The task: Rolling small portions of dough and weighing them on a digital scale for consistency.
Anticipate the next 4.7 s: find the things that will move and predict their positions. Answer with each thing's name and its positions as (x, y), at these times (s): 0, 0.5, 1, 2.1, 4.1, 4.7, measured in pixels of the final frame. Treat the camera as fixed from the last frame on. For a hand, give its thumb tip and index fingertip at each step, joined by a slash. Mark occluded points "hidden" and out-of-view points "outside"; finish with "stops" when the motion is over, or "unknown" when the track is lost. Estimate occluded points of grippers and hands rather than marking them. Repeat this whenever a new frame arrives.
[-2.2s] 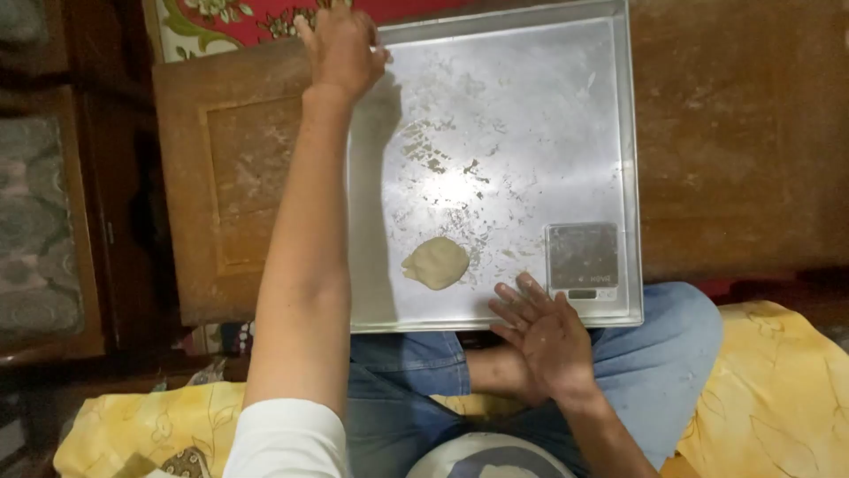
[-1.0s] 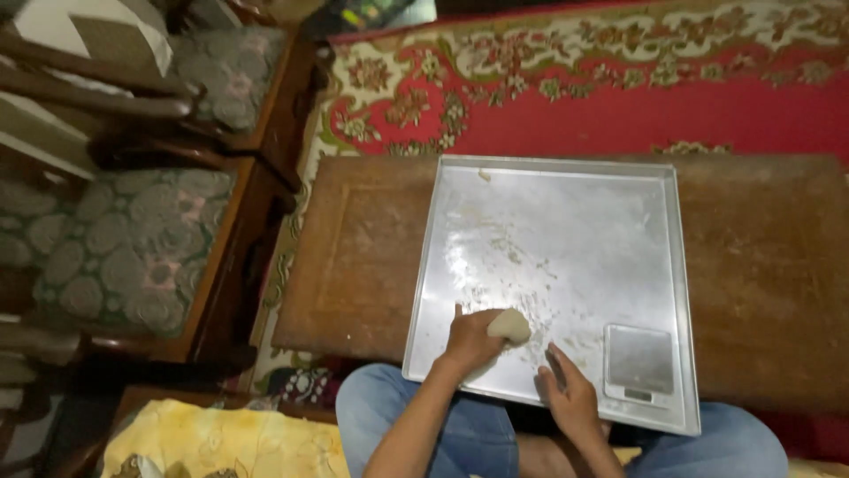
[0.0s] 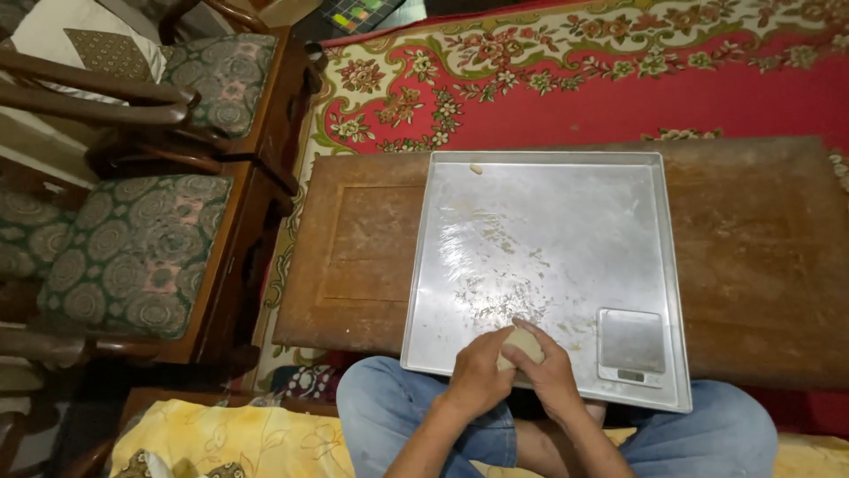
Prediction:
large lump of dough: (520, 348) (519, 359) (498, 350) (563, 341) (509, 383) (571, 332)
left hand: (507, 363)/(517, 327) (515, 378)/(493, 294) (478, 331)/(504, 314) (434, 319)/(502, 311) (498, 325)/(532, 320) (462, 339)/(520, 323)
right hand: (506, 346)/(513, 317) (515, 356)/(518, 329) (498, 362)/(508, 332) (562, 322)/(556, 310) (515, 357)/(502, 335) (589, 317)/(572, 301)

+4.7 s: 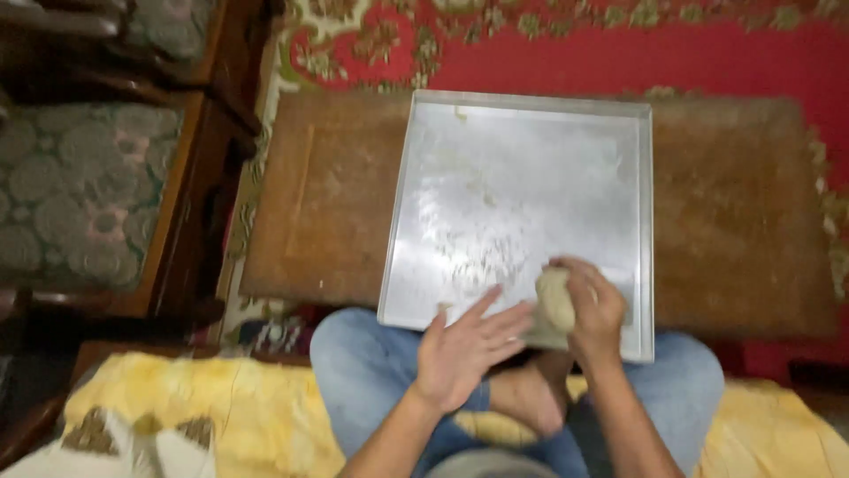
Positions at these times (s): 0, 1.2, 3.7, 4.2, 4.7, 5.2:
large lump of dough: (554, 299) (559, 321) (501, 318) (522, 312) (573, 323) (500, 315)
left hand: (447, 304)/(505, 289) (507, 290)/(595, 294) (516, 309)/(472, 245) (525, 352)/(505, 272) (550, 391)/(533, 292) (455, 278)/(502, 224)
right hand: (573, 284)/(556, 269) (628, 312)/(583, 245) (587, 344)/(521, 292) (615, 369)/(567, 275) (640, 343)/(594, 255) (593, 417)/(576, 290)

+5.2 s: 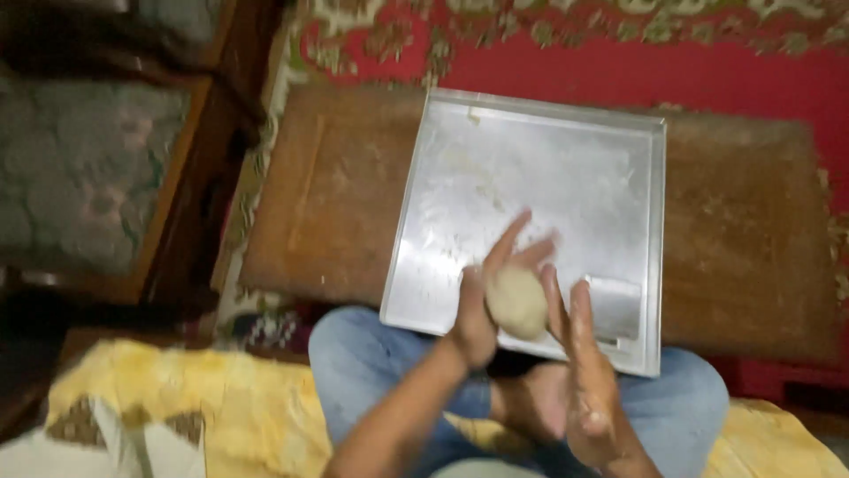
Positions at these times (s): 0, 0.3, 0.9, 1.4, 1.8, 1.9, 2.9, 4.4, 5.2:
large lump of dough: (516, 300) (594, 333) (551, 292) (577, 302) (547, 277) (537, 270) (518, 295) (514, 304) (470, 288)
left hand: (470, 260)/(519, 207) (542, 342)/(550, 242) (549, 271)/(517, 210) (561, 266)/(541, 225) (476, 249)/(472, 187) (504, 268)/(491, 199) (504, 307)/(492, 264) (502, 272)/(515, 243) (407, 244)/(463, 242)
right hand: (614, 407)/(596, 278) (675, 347)/(648, 248) (592, 311)/(556, 257) (625, 285)/(562, 248) (608, 279)/(539, 250) (584, 282)/(530, 251) (502, 300)/(538, 253) (596, 309)/(570, 245) (519, 318)/(528, 290)

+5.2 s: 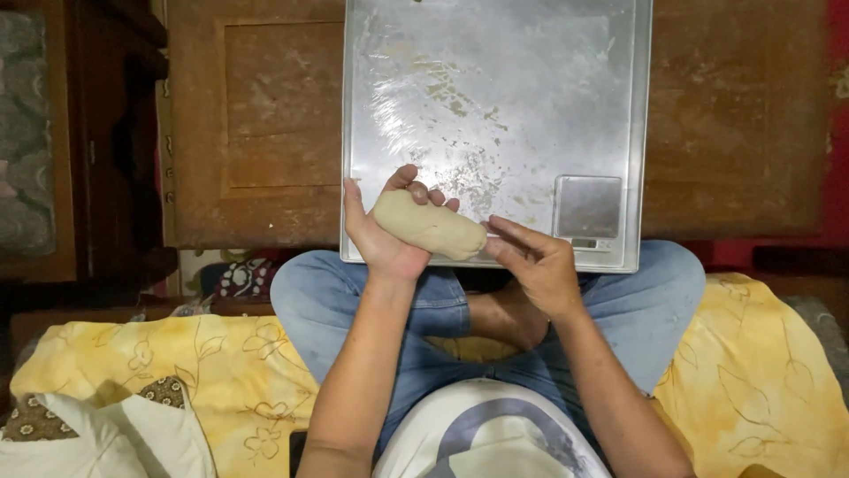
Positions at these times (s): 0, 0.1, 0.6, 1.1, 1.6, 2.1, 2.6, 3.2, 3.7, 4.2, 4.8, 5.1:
large lump of dough: (428, 224) (432, 229) (447, 227) (473, 235) (480, 240) (491, 237) (549, 218) (503, 236) (504, 238) (463, 211) (502, 226) (510, 214)
left hand: (347, 184)/(413, 172) (350, 185)/(417, 173) (408, 212)/(426, 164) (457, 248)/(463, 166) (480, 255)/(485, 176) (468, 252)/(483, 211) (461, 282)/(464, 173) (462, 257)/(460, 170) (486, 239)/(471, 187) (440, 181)/(441, 149) (443, 197)/(451, 177) (474, 203)/(495, 185)
right hand: (488, 249)/(495, 216) (484, 255)/(490, 222) (483, 256)/(496, 217) (467, 271)/(487, 213) (479, 279)/(490, 222) (494, 289)/(513, 210) (518, 242)/(549, 197) (492, 264)/(511, 217) (569, 228)/(520, 183) (584, 208)/(538, 159) (550, 210)/(511, 174) (544, 206)/(510, 170)

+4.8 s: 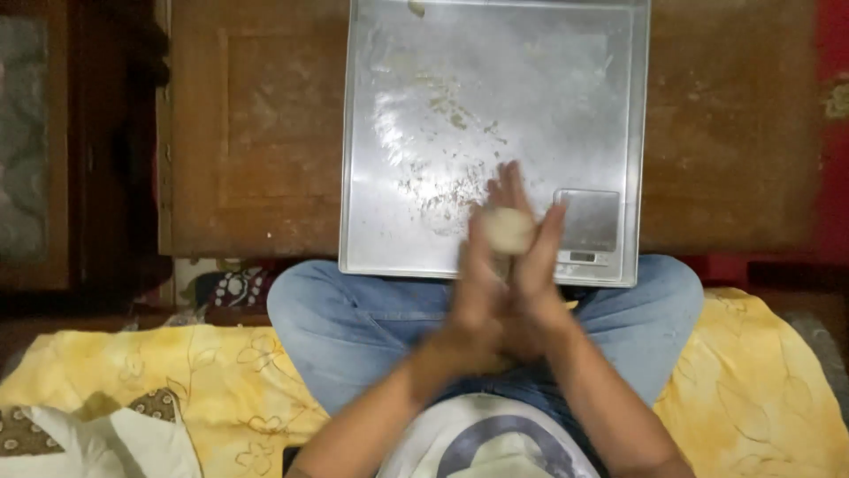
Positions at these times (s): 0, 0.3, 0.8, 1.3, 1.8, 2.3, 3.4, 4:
large lump of dough: (508, 232) (517, 221) (441, 217) (506, 229) (487, 239) (470, 241) (444, 207) (450, 194)
left hand: (450, 203)/(458, 182) (481, 209)/(502, 191) (383, 186)/(453, 171) (448, 201)/(465, 152) (452, 212)/(482, 186) (444, 219)/(453, 188) (427, 206)/(432, 202) (461, 209)/(466, 187)
right hand: (557, 217)/(517, 180) (551, 213)/(518, 177) (545, 235)/(502, 175) (574, 171)/(540, 139) (536, 183)/(516, 157) (516, 180)/(508, 146) (490, 203)/(486, 192) (471, 199)/(470, 190)

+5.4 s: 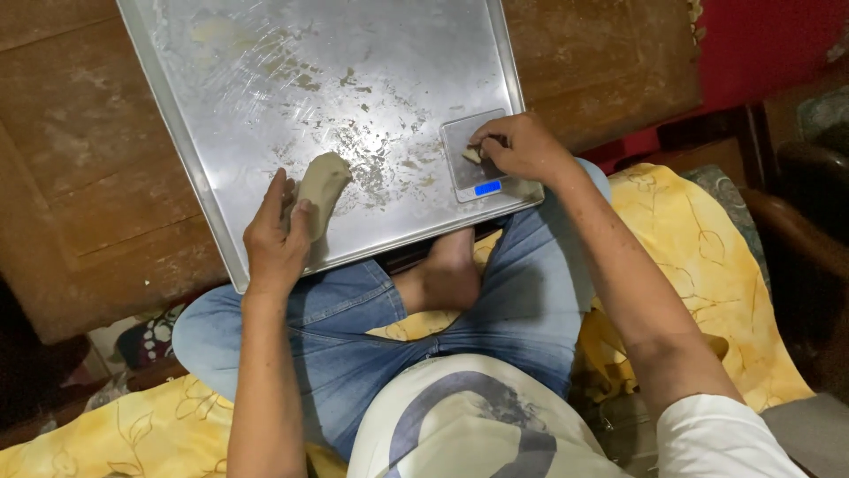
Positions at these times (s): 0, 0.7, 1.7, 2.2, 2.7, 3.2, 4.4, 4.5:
small piece of dough: (472, 155) (469, 162) (449, 165) (398, 200) (394, 184) (390, 169) (482, 151) (489, 153)
left hand: (302, 205)/(282, 173) (298, 209)/(279, 179) (373, 227)/(373, 209) (339, 229)/(337, 220) (327, 205)/(326, 195) (339, 199)/(338, 187) (420, 195)/(411, 152) (400, 202)/(393, 160)
right hand: (484, 142)/(474, 142) (474, 160)/(471, 152) (458, 173)/(452, 151) (398, 195)/(393, 187) (345, 176)/(348, 165) (394, 171)/(389, 168) (488, 152)/(477, 145) (502, 144)/(483, 137)

